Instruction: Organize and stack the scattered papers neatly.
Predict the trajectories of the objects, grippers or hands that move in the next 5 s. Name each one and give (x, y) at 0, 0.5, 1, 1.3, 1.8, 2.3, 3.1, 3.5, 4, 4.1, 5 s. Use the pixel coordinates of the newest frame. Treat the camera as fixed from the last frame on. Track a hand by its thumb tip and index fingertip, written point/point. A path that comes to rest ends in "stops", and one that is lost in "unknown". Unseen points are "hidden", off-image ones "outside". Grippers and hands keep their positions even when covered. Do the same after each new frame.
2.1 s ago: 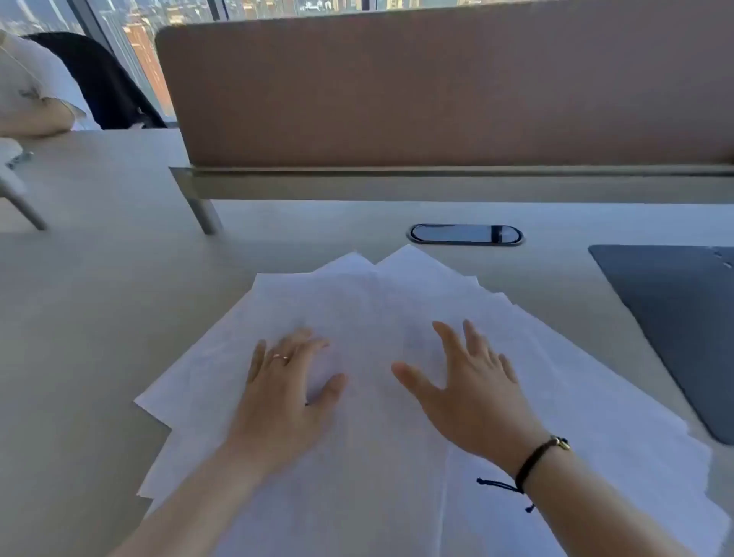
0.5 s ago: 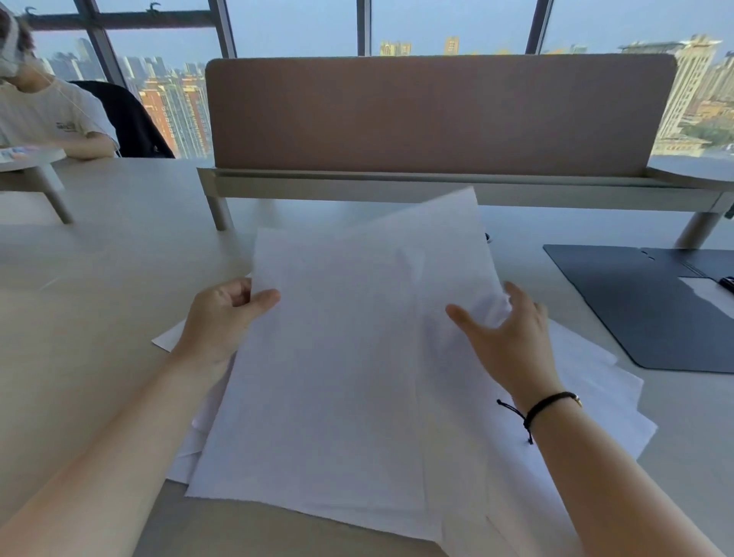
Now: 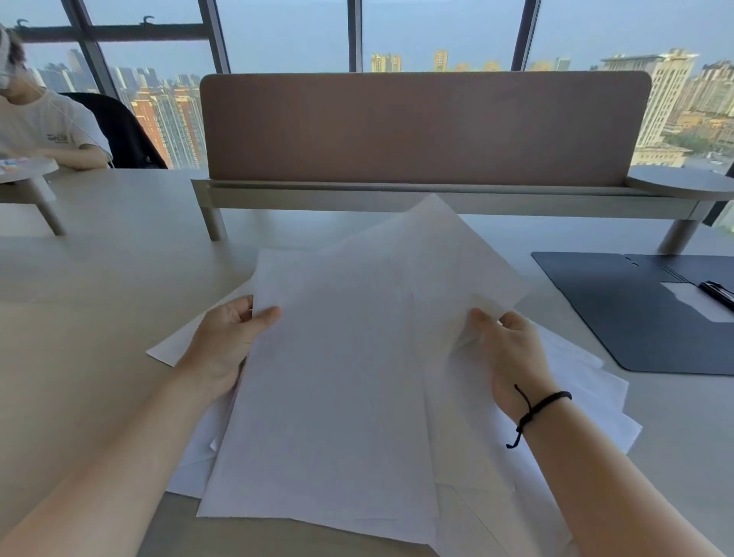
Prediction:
stack of white paper sheets: (333, 385) (315, 383) (343, 397) (333, 397) (327, 397) (323, 396) (318, 405) (346, 366) (321, 375) (319, 375) (264, 298)
loose white paper sheets: (528, 436) (528, 436) (528, 436) (528, 436) (528, 436) (528, 436) (528, 436) (528, 436) (528, 436) (528, 436) (408, 395)
left hand: (278, 311)/(286, 306) (273, 309)/(277, 318) (290, 316)/(298, 310) (309, 335)/(316, 322) (277, 297)/(274, 315) (296, 322)/(309, 303) (275, 293)/(287, 299) (224, 287)/(233, 286) (243, 291)/(240, 287) (238, 288)/(235, 288) (200, 287)/(228, 302)
right hand: (473, 319)/(472, 329) (508, 295)/(483, 296) (454, 322)/(435, 337) (444, 316)/(438, 332) (437, 347)/(467, 367) (429, 330)/(441, 350) (416, 343)/(448, 365) (466, 298)/(458, 315) (412, 324)/(384, 340) (393, 335)/(375, 359) (450, 336)/(511, 323)

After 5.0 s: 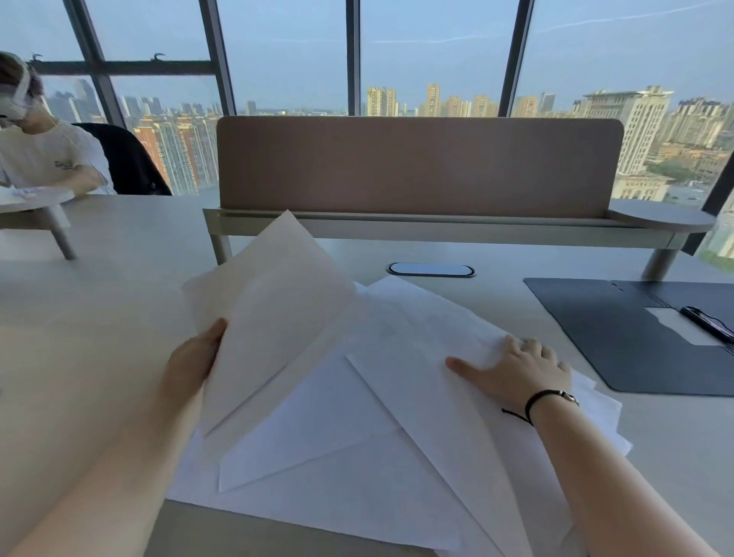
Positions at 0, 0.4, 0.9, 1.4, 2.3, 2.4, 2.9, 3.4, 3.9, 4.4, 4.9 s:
stack of white paper sheets: (273, 322) (306, 327) (331, 353) (337, 383) (357, 415) (367, 416) (345, 416) (356, 405) (349, 411) (343, 392) (350, 363)
loose white paper sheets: (413, 413) (416, 419) (439, 448) (471, 451) (498, 435) (503, 441) (486, 441) (492, 445) (496, 454) (458, 441) (458, 441)
left hand: (214, 311)/(238, 325) (252, 330)/(274, 332) (272, 327)/(290, 332) (282, 328)/(300, 332) (326, 364)/(328, 363) (335, 369)/(336, 367) (303, 351)/(311, 333) (302, 350)/(307, 340) (304, 341)/(307, 338) (281, 329)/(285, 310) (273, 320)/(262, 308)
right hand: (450, 358)/(506, 346) (457, 373)/(517, 364) (450, 410)/(500, 377) (469, 407)/(467, 380) (471, 372)/(468, 339) (468, 365)/(474, 328) (449, 368)/(463, 351) (478, 342)/(479, 352) (458, 339)/(463, 327) (464, 359)/(479, 318) (459, 357)/(459, 352)

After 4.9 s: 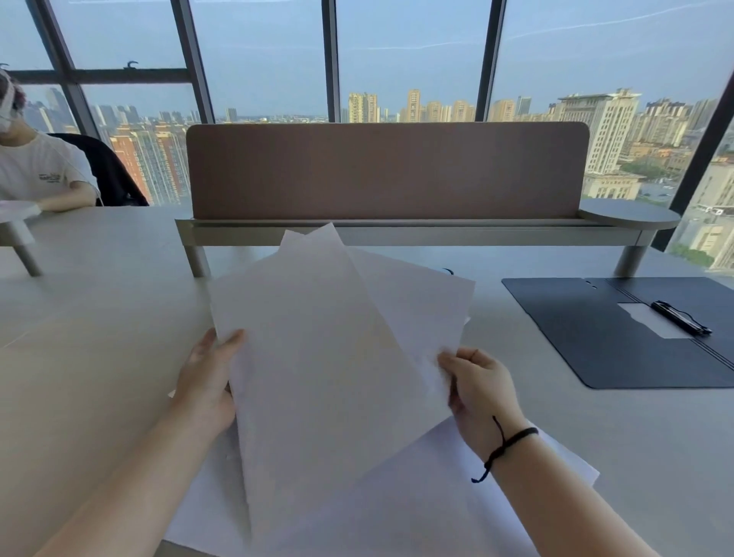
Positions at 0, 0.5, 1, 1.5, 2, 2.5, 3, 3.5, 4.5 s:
stack of white paper sheets: (327, 373) (296, 397) (311, 420) (311, 407) (324, 400) (317, 375) (317, 386) (290, 371) (303, 367)
loose white paper sheets: (424, 488) (424, 488) (424, 488) (440, 416) (452, 448) stops
left hand: (246, 333)/(235, 320) (243, 340)/(246, 335) (270, 355)/(274, 355) (256, 342)/(261, 349) (253, 335)/(263, 335) (252, 333)/(259, 320) (270, 343)/(274, 340) (230, 330)/(236, 311) (235, 330)/(252, 323)
right hand: (436, 362)/(436, 357) (411, 369)/(421, 346) (380, 397)/(414, 343) (393, 343)/(423, 347) (432, 336)/(434, 341) (417, 360)/(406, 343) (409, 382)/(396, 366) (411, 410)/(416, 415) (388, 364)/(367, 363)

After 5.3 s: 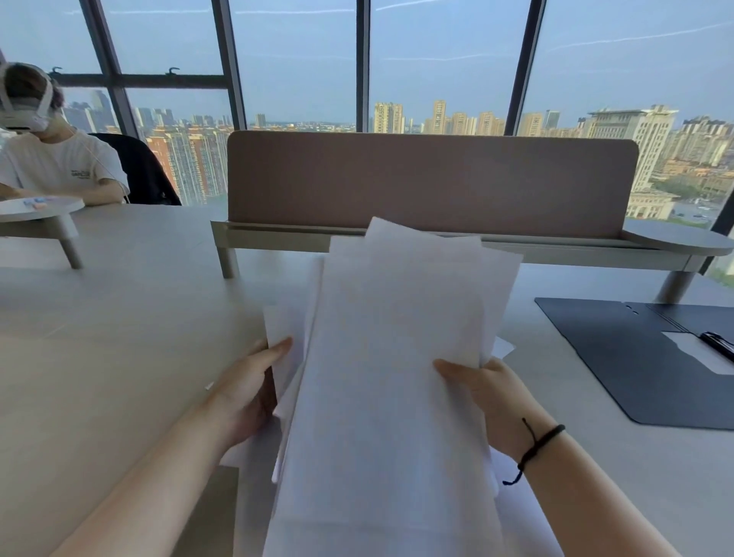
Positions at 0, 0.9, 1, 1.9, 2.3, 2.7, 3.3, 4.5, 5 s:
stack of white paper sheets: (390, 385) (491, 316) (495, 316) (369, 362) (396, 356) (426, 304) (437, 311) (415, 340) (252, 318)
left hand: (297, 343)/(311, 338) (290, 363)/(296, 354) (289, 356)/(294, 354) (284, 363)/(296, 355) (240, 289)/(272, 282) (239, 222)/(263, 219) (302, 236)/(314, 241) (372, 336)/(373, 321) (279, 346)/(282, 343)
right hand: (436, 369)/(429, 362) (475, 349)/(463, 350) (480, 347)/(474, 350) (432, 355)/(421, 350) (461, 336)/(455, 328) (508, 284)/(495, 274) (515, 256)/(507, 255) (468, 286)/(460, 285) (426, 438)/(481, 379)

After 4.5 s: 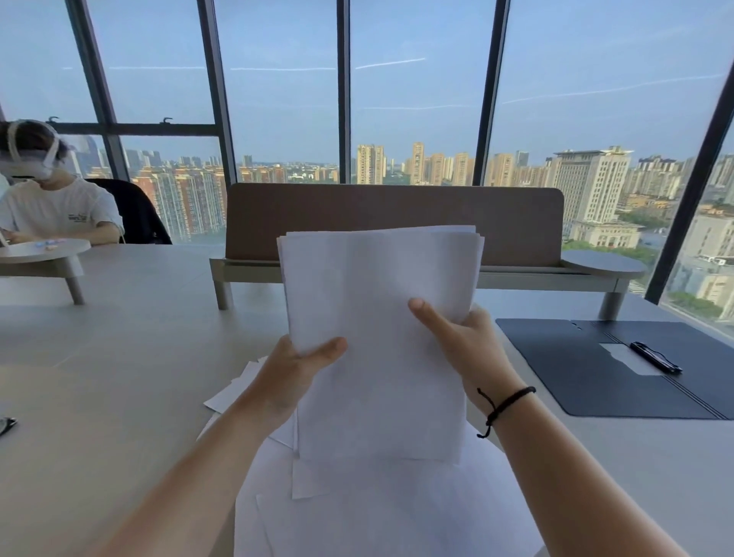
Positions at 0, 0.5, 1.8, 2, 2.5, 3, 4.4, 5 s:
stack of white paper sheets: (381, 345) (251, 337) (270, 341) (267, 341) (286, 343) (321, 362) (296, 349) (311, 352)
loose white paper sheets: (378, 494) (378, 494) (362, 455) (359, 461) (358, 458) (375, 458) (369, 460) (361, 476)
left hand: (349, 344)/(350, 333) (274, 359)/(276, 358) (252, 353)/(260, 348) (252, 354)/(261, 349) (270, 354)/(279, 351) (288, 354)/(302, 352) (257, 350)/(271, 345) (265, 353)/(276, 348)
right hand: (415, 301)/(413, 302) (394, 427)/(444, 384) (479, 381)/(458, 382) (473, 447)/(457, 410) (439, 402)/(427, 398) (400, 387)/(406, 385) (437, 356)/(455, 365) (391, 421)/(387, 413)

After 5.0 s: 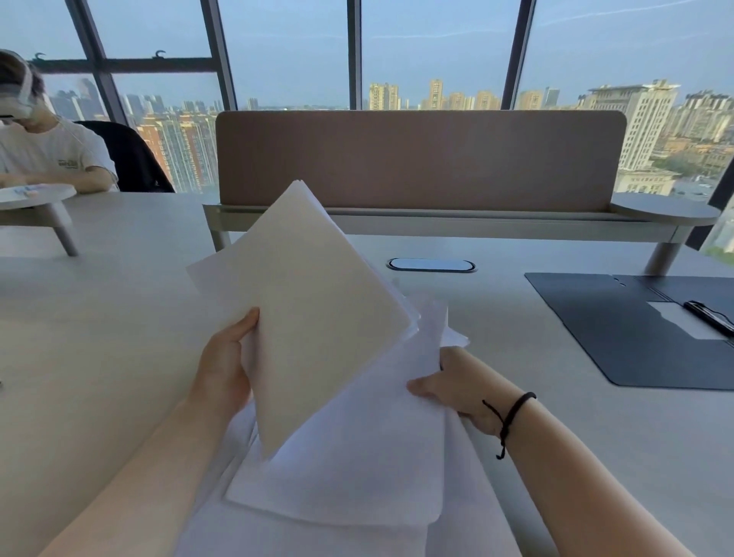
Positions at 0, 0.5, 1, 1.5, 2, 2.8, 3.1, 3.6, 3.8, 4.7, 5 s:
stack of white paper sheets: (315, 310) (357, 350) (367, 364) (329, 368) (328, 398) (365, 333) (375, 244) (407, 310) (408, 315) (397, 289) (247, 260)
loose white paper sheets: (373, 448) (356, 445) (329, 440) (284, 432) stops
left hand: (262, 311)/(275, 305) (292, 322)/(296, 318) (327, 331)/(324, 313) (288, 318)/(232, 266) (301, 343)/(274, 318) (305, 282)/(299, 291) (311, 192)/(298, 187) (347, 238)/(345, 208) (320, 210)/(325, 192) (348, 325)/(354, 329) (283, 308)/(279, 301)
right hand: (407, 388)/(402, 379) (449, 325)/(442, 321) (434, 337)/(427, 351) (476, 352)/(469, 335) (455, 406)/(426, 377) (445, 308)/(437, 292) (449, 222)/(446, 208) (474, 271)/(464, 246) (487, 226)/(471, 222) (432, 327)/(426, 336) (423, 349)/(434, 343)

